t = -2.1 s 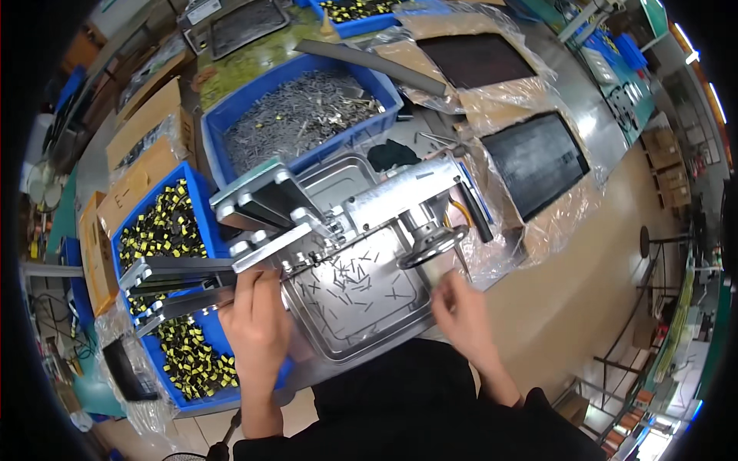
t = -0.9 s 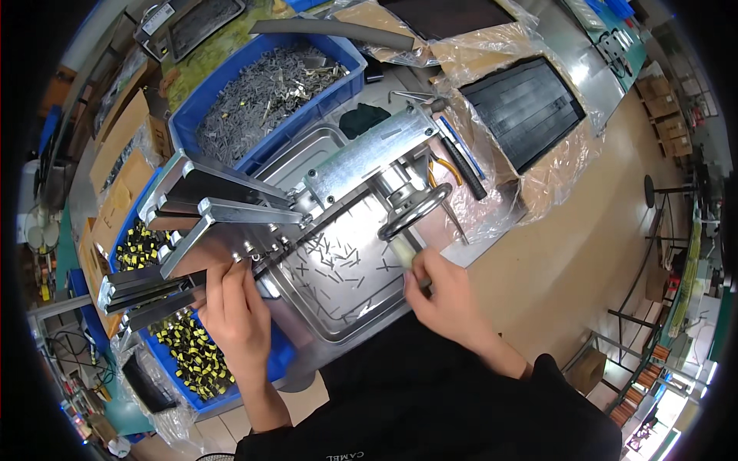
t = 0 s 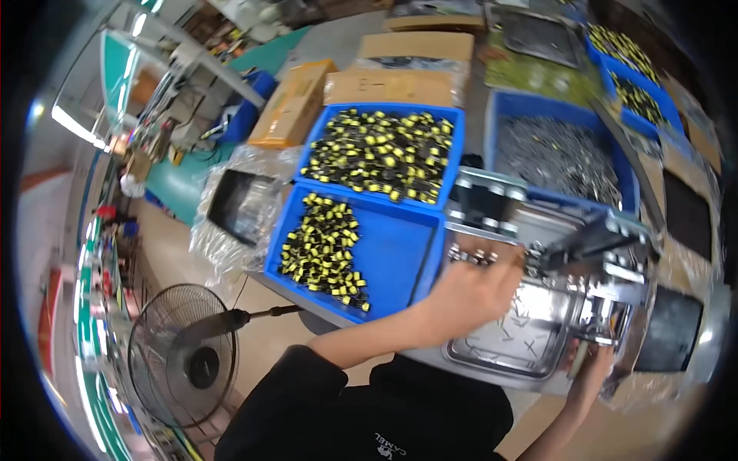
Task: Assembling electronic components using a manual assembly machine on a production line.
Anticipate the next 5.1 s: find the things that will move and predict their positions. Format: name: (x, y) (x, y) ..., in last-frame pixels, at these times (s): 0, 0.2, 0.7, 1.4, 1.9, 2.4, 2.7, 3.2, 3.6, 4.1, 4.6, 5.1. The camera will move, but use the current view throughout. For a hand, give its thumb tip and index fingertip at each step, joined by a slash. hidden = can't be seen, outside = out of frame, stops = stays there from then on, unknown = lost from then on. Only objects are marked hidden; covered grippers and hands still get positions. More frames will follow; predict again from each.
claw hammer with black grip: (618, 324) (618, 324) (618, 324) (618, 324) (618, 324) (618, 324) (618, 324) (618, 324) (618, 324) (634, 319) (694, 362) (578, 399)
small black and yellow component: hidden hidden hidden (541, 342) (533, 343) (523, 353) (511, 353) (391, 252) hidden hidden hidden hidden
left hand: (496, 283)/(507, 261) (500, 279)/(510, 258) (501, 281)/(515, 255) (526, 352)/(538, 338) (515, 353)/(531, 341) (504, 363)/(525, 353) (492, 364)/(514, 353) (393, 264)/(394, 248) (344, 140)/(342, 126) (403, 284)/(408, 280) (445, 334)/(453, 333) (454, 396)/(480, 360)
right hand: (603, 335)/(596, 332) (606, 327)/(600, 322) (586, 322)/(573, 322) (560, 355)/(567, 336) (532, 346)/(544, 328) (525, 355)/(527, 350) (513, 358)/(519, 358) (611, 352)/(619, 346) (608, 342)/(625, 338) (631, 332)/(632, 338) (683, 383)/(680, 356) (541, 414)/(540, 396)

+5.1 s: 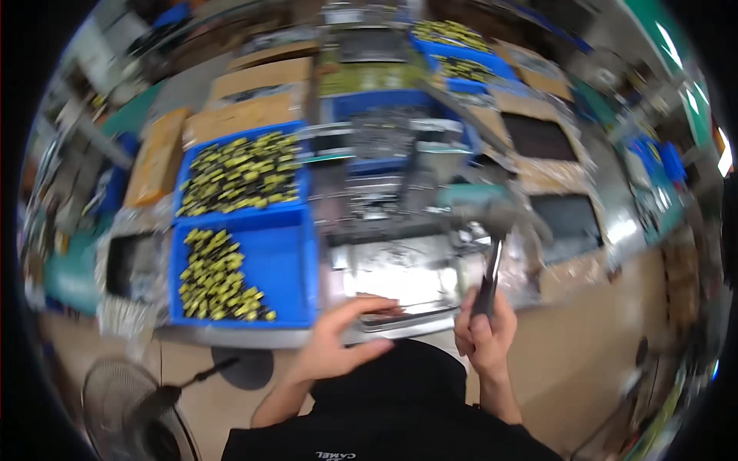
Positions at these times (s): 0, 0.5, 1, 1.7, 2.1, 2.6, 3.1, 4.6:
claw hammer with black grip: (490, 274) (237, 293) (128, 226) (119, 197) (111, 196) (109, 197) (107, 200) (102, 192)
left hand: (389, 345)/(393, 305) (228, 342)/(250, 293) (123, 220)/(133, 223) (115, 190)/(121, 191) (110, 191)/(113, 192) (108, 197)/(111, 195) (107, 205)/(106, 207) (104, 201)/(101, 205)
right hand: (473, 314)/(464, 307) (254, 330)/(252, 316) (284, 324)/(270, 307) (297, 332)/(300, 317) (301, 334)/(304, 318) stops

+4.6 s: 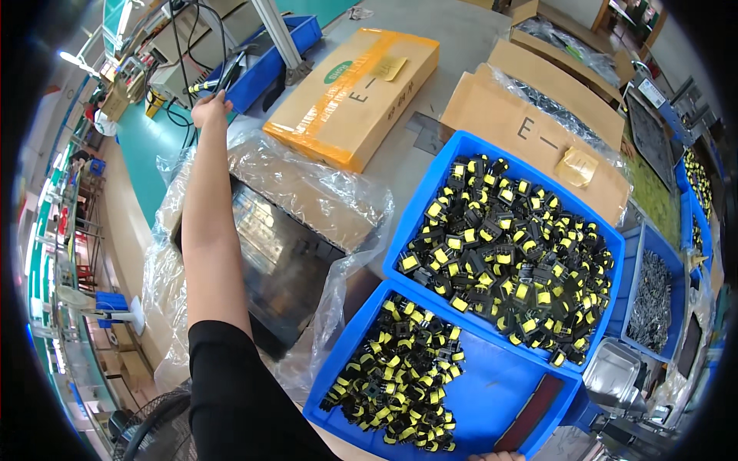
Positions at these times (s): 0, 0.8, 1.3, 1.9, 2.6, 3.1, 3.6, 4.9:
small black and yellow component: hidden hidden hidden hidden hidden (475, 442) (590, 460) hidden
left hand: (223, 92)/(216, 95) (221, 89)/(216, 93) (224, 99)/(225, 103) (246, 101)/(241, 100) (385, 380)/(396, 365) (466, 451)/(481, 430) outside/(598, 457) (590, 430)/(608, 415)
right hand: outside/(474, 458) outside/(472, 458) outside/(469, 457) outside/(455, 458) outside outside outside outside

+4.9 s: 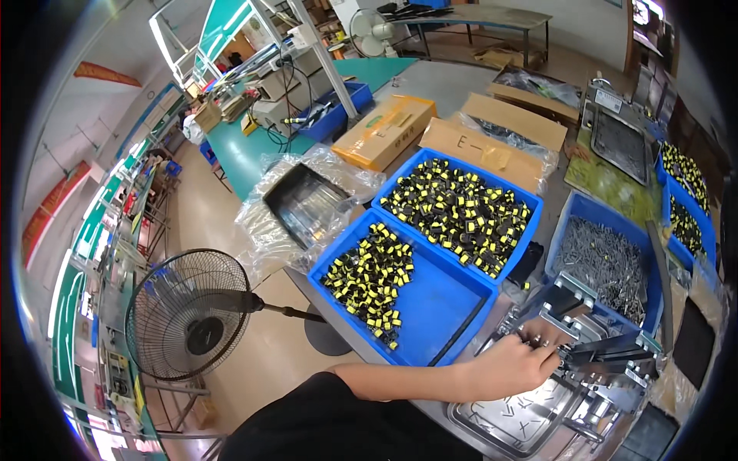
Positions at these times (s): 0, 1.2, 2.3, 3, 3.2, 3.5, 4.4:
right hand: outside (538, 460)/outside outside outside (551, 455)/outside outside outside

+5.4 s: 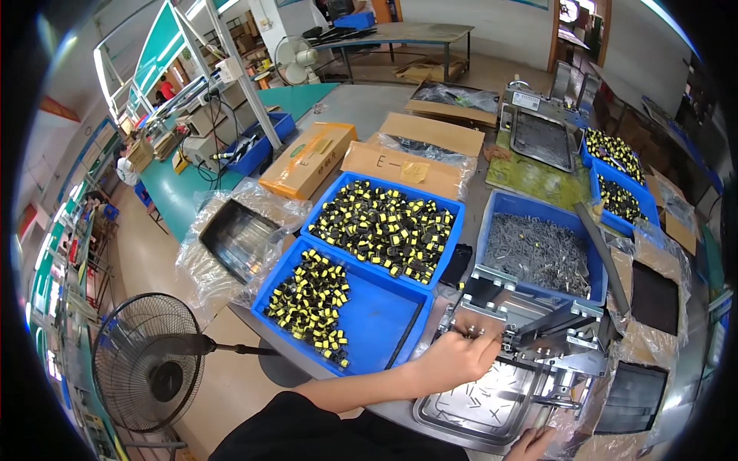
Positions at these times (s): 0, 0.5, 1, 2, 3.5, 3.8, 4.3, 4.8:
small black and yellow component: hidden hidden hidden hidden (499, 411) (498, 415) (492, 432) (490, 437)
left hand: (479, 353)/(494, 338) (481, 351)/(492, 338) (478, 348)/(491, 335) (470, 348)/(498, 322) (488, 417)/(505, 402) (485, 420)/(506, 407) (478, 431)/(502, 422) (475, 439)/(500, 430)

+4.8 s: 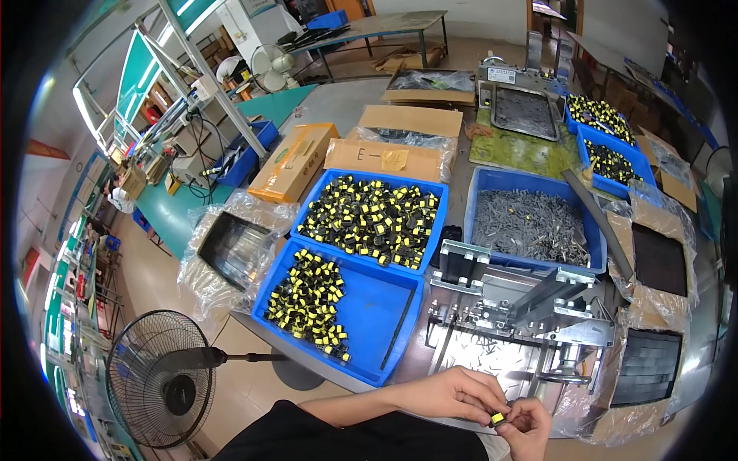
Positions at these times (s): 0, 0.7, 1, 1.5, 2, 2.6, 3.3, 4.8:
small black and yellow component: (497, 420) (495, 419) (495, 419) (501, 402) (502, 394) (501, 393) (500, 394) hidden
left hand: (480, 422)/(505, 412) (479, 420)/(503, 411) (478, 421)/(501, 412) (484, 410)/(507, 393) (486, 403)/(501, 384) (489, 400)/(505, 383) (488, 396)/(504, 383) (358, 288)/(363, 271)
right hand: (494, 422)/(507, 410) (493, 422)/(504, 411) (492, 422)/(503, 412) (503, 413)/(514, 407) (499, 405)/(513, 389) (505, 402)/(511, 387) (505, 400)/(511, 385) (532, 420)/(540, 413)

